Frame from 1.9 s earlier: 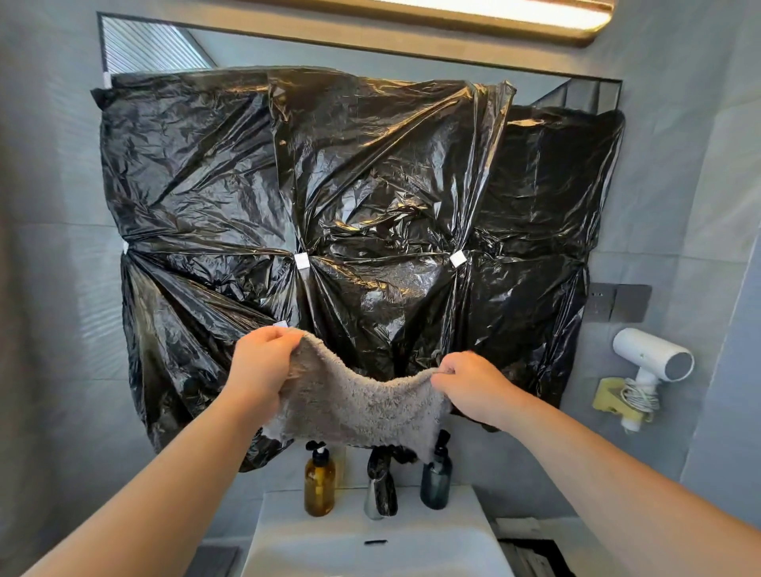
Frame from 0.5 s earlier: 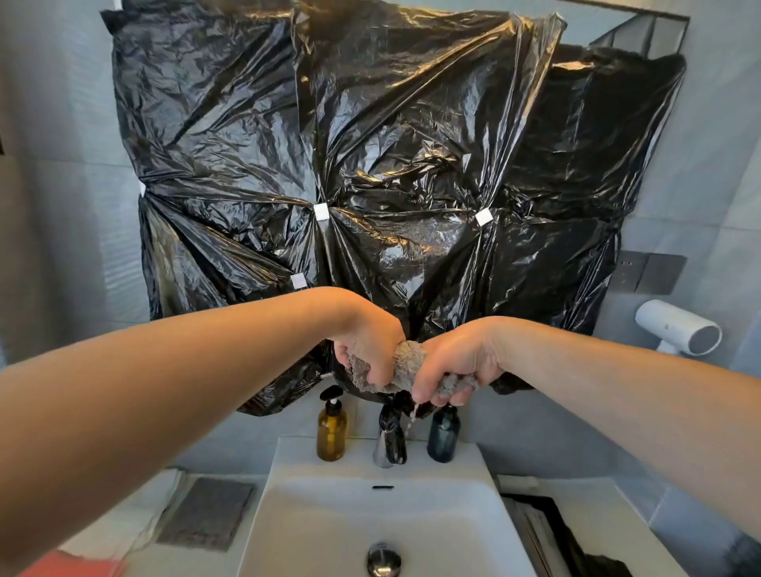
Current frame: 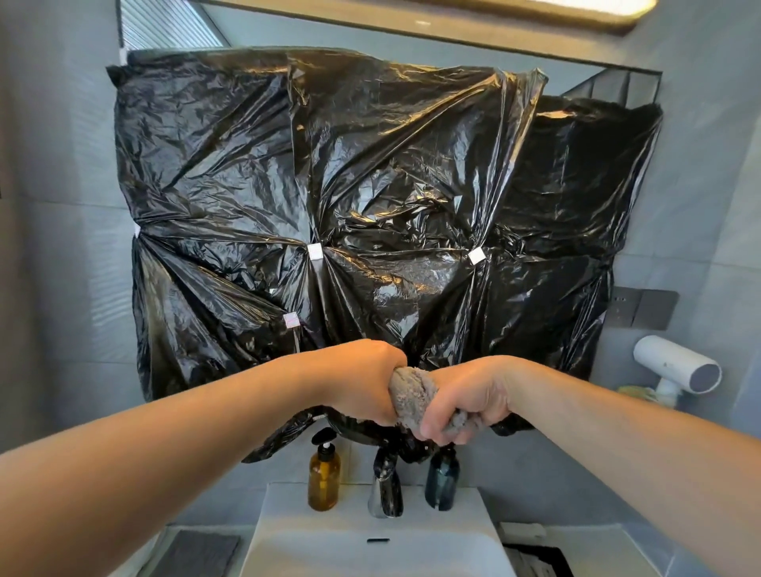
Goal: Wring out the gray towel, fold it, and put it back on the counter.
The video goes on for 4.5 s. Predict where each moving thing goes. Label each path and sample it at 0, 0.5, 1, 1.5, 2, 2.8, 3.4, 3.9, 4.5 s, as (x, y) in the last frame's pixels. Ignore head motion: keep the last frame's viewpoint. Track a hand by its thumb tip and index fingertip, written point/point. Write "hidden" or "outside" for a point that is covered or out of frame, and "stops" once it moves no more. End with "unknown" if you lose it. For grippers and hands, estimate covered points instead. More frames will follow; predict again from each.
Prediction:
fluffy gray towel: (411, 397) (395, 408) (400, 400) (430, 378) (407, 380) (402, 389) (403, 414) (407, 403) (407, 488)
left hand: (389, 411)/(395, 389) (359, 431)/(371, 437) (364, 420)/(374, 428) (400, 400)/(427, 329) (378, 394)/(385, 384) (372, 400)/(382, 397) (373, 420)/(380, 409) (369, 411)/(377, 404) (399, 488)/(401, 479)
right hand: (422, 437)/(414, 424) (414, 448)/(413, 440) (423, 431)/(406, 430) (410, 386)/(420, 394) (418, 414)/(418, 404) (417, 423)/(414, 413) (423, 451)/(418, 440) (426, 436)/(421, 429) (417, 464)/(412, 482)

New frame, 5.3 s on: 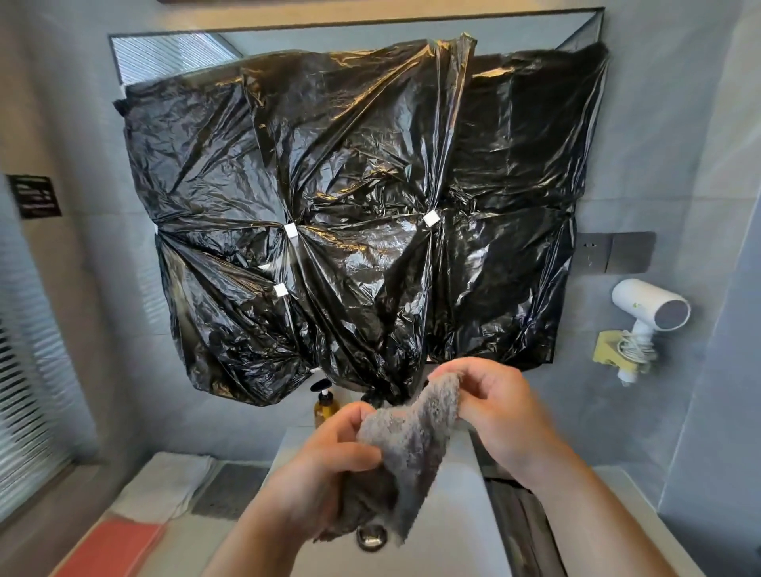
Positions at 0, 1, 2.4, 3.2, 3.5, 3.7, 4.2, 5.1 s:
fluffy gray towel: (400, 458) (432, 501) (299, 457) (286, 441) (263, 435) (299, 432) (305, 438) (336, 405)
left hand: (384, 475)/(381, 439) (385, 420)/(378, 417) (269, 409)/(289, 389) (282, 364)/(272, 367) (287, 327)/(291, 333) (273, 342)/(301, 363) (273, 411)/(321, 396) (297, 360)/(305, 352)
right hand: (435, 393)/(422, 390) (451, 404)/(450, 402) (329, 382)/(328, 370) (299, 382)/(328, 379) (263, 433)/(291, 421) (299, 395)/(298, 375) (331, 364)/(324, 370) (373, 364)/(375, 347)

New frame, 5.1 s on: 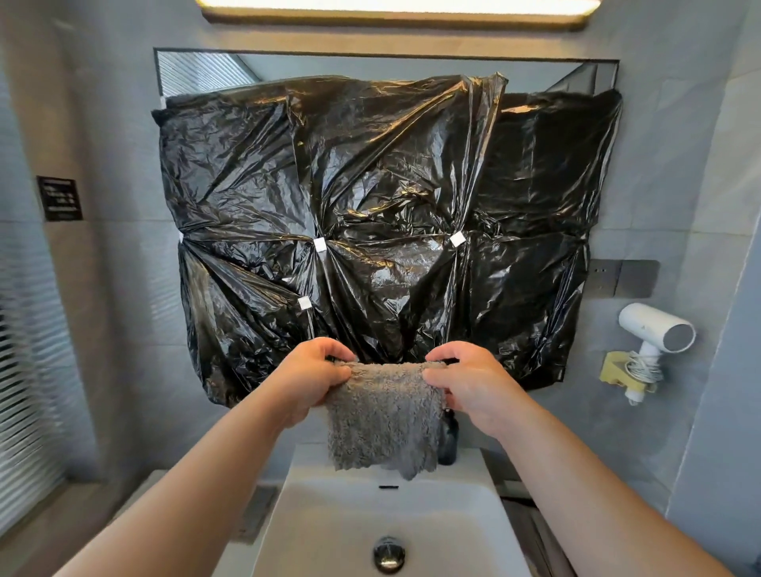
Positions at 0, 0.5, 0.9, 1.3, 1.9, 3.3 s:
fluffy gray towel: (385, 416) (389, 424) (354, 452) (293, 556) outside outside
left hand: (345, 372)/(354, 363) (351, 400)/(357, 395) (312, 405)/(328, 410) (271, 553)/(263, 536) outside/(157, 558) outside/(189, 565)
right hand: (422, 377)/(422, 360) (421, 389)/(410, 381) (393, 385)/(366, 407) (303, 523)/(293, 510) outside/(202, 557) outside/(225, 565)

